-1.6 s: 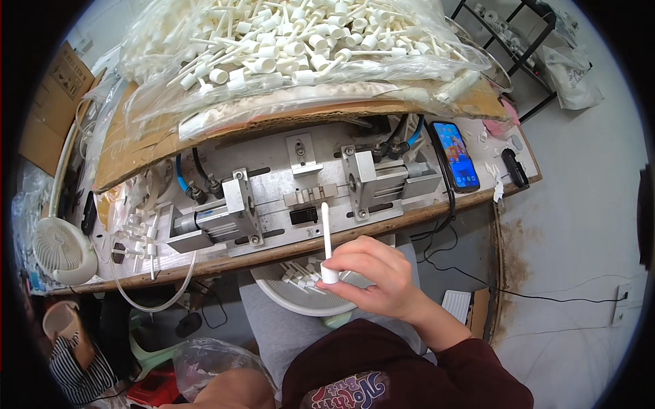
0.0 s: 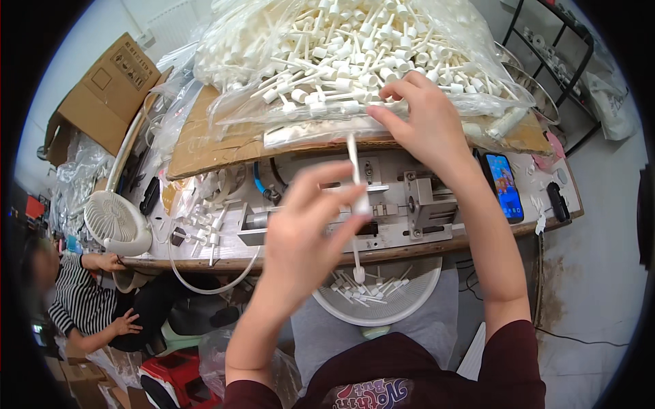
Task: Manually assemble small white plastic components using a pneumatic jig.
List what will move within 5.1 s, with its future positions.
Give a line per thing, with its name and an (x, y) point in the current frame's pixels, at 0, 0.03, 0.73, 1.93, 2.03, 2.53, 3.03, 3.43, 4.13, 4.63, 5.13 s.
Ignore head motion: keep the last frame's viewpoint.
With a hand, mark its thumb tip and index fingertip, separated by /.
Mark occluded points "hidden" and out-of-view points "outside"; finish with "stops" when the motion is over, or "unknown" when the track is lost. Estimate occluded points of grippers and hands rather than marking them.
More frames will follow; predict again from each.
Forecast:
white plastic stemmed cap: (357, 179) (364, 191) (367, 212) hidden hidden hidden hidden hidden hidden hidden hidden
white plastic stemmed cap: (381, 104) (383, 105) (387, 122) (363, 209) (364, 209) (367, 261) hidden hidden hidden hidden hidden
white plastic stemmed cap: hidden hidden hidden hidden (357, 78) (363, 212) (366, 212) (366, 212) (366, 220) (365, 211) hidden
white plastic stemmed cap: hidden hidden hidden hidden hidden hidden (364, 85) (403, 77) (421, 214) (406, 226) (366, 214)
left hand: (357, 213)/(357, 187) (361, 228)/(363, 203) (368, 253)/(371, 235) (355, 80)/(339, 77) (353, 71)/(343, 71) (365, 248)/(365, 215) (370, 255)/(370, 234) (377, 255)/(373, 227) (366, 259)/(370, 239) (370, 256)/(371, 235) (295, 107)/(295, 89)
right hand: (373, 110)/(390, 102) (372, 110)/(391, 102) (376, 133)/(389, 120) (378, 253)/(376, 244) (376, 252)/(375, 243) (377, 96)/(384, 74) (363, 91)/(363, 79) (409, 79)/(402, 72) (409, 245)/(415, 220) (402, 260)/(409, 237) (380, 258)/(376, 242)

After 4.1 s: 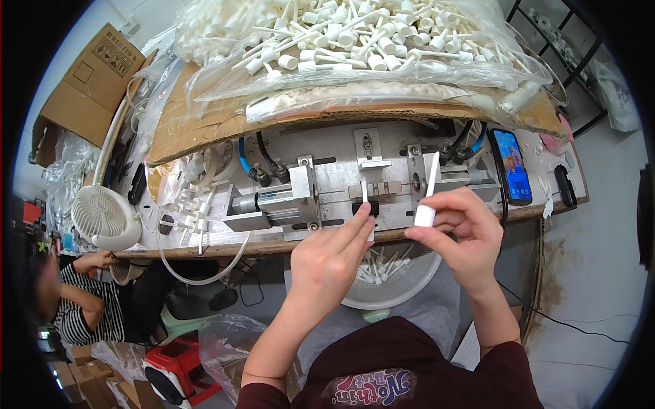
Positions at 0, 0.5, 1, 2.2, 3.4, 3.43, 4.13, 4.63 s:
white plastic stemmed cap: (429, 194) (411, 207) (366, 193) (360, 269) hidden hidden hidden hidden
white plastic stemmed cap: hidden hidden hidden hidden (331, 27) (333, 27) (393, 174) (365, 189)
white plastic stemmed cap: hidden hidden hidden hidden hidden hidden (375, 135) (335, 185)
white plastic stemmed cap: hidden hidden hidden hidden (302, 13) (305, 12) (327, 135) (276, 198)
left hand: (366, 243)/(370, 221) (371, 240)/(372, 216) (281, 73)/(281, 53) (328, 66)/(321, 48) (319, 5)/(319, 23) (319, 5)/(319, 23) (342, 145)/(347, 144) (294, 202)/(306, 197)
right hand: (415, 229)/(422, 201) (407, 245)/(415, 220) (381, 241)/(377, 224) (371, 302)/(371, 288) (362, 305)/(362, 284) (362, 303)/(362, 282) (396, 217)/(394, 199) (381, 237)/(371, 221)

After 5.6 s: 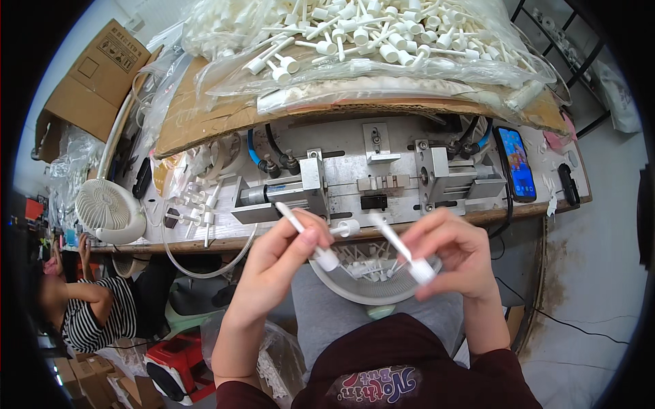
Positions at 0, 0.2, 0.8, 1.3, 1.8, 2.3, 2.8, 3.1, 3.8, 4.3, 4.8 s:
white plastic stemmed cap: (404, 251) (380, 206) (373, 186) hidden hidden hidden hidden hidden hidden hidden hidden
white plastic stemmed cap: (341, 230) (341, 233) (339, 258) (389, 236) (372, 185) (373, 196) (385, 292) hidden hidden hidden hidden
white plastic stemmed cap: (310, 239) (295, 242) (284, 245) (303, 240) (324, 233) (344, 211) (374, 186) (373, 186) hidden hidden hidden
left hand: (310, 231)/(325, 242) (284, 225)/(304, 246) (266, 210)/(284, 252) (292, 223)/(325, 222) (347, 261)/(327, 200) (348, 249)/(347, 223) (375, 229)/(379, 208) (376, 231)/(380, 210) (400, 297)/(404, 248) (398, 296)/(406, 255) (393, 274)/(394, 233)
right hand: (402, 285)/(404, 254) (382, 241)/(387, 220) (385, 226)/(387, 220) (390, 277)/(392, 251) (372, 231)/(376, 215) (372, 241)/(378, 223) (385, 309)/(388, 292) (380, 302)/(384, 286) (375, 44)/(351, 27) (366, 48)/(348, 32) outside

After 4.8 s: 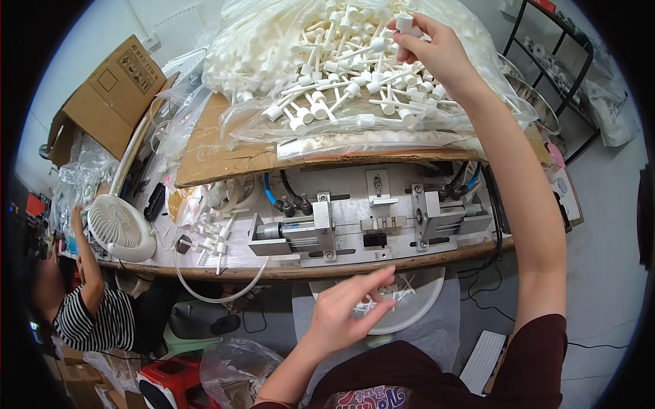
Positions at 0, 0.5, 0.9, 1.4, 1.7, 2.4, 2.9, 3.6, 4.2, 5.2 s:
white plastic stemmed cap: (404, 25) (380, 219) (380, 243) (374, 227) (376, 239) hidden hidden hidden hidden hidden
white plastic stemmed cap: hidden (376, 183) (418, 211) (420, 223) (414, 228) (373, 227) (375, 234) hidden hidden hidden
white plastic stemmed cap: hidden (378, 198) (413, 218) (426, 230) (418, 238) (427, 256) (417, 249) (374, 229) (374, 222) hidden
left hand: (391, 301)/(392, 266) (383, 253)/(363, 212) (383, 273)/(383, 251) (376, 265)/(378, 247) (398, 274)/(395, 255) (375, 266)/(377, 247) (387, 272)/(387, 247) (373, 270)/(377, 255) (374, 263)/(377, 249) (400, 274)/(394, 242)
right hand: (394, 35)/(387, 30) (389, 225)/(377, 198) (420, 231)/(421, 215) (430, 237)/(426, 218) (416, 250)/(414, 229) (430, 265)/(437, 250) (423, 267)/(432, 245) (426, 124)/(427, 104) (404, 101)/(414, 85) (408, 126)/(403, 127)

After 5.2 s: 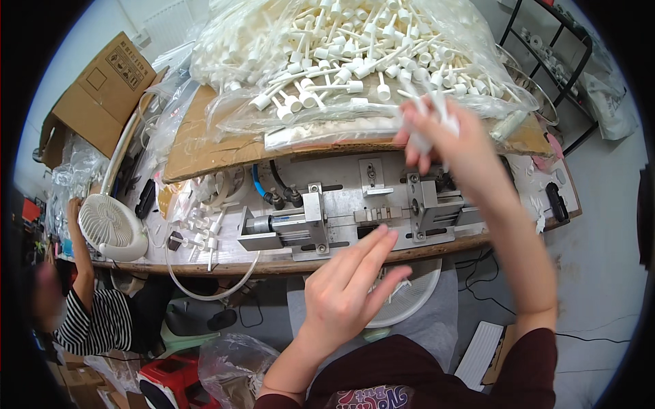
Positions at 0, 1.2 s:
bunch of white plastic stemmed caps: (430, 121) (447, 243)
left hand: (398, 268)/(391, 234) (378, 258)/(378, 238)
right hand: (406, 111)/(400, 113) (433, 244)/(420, 229)

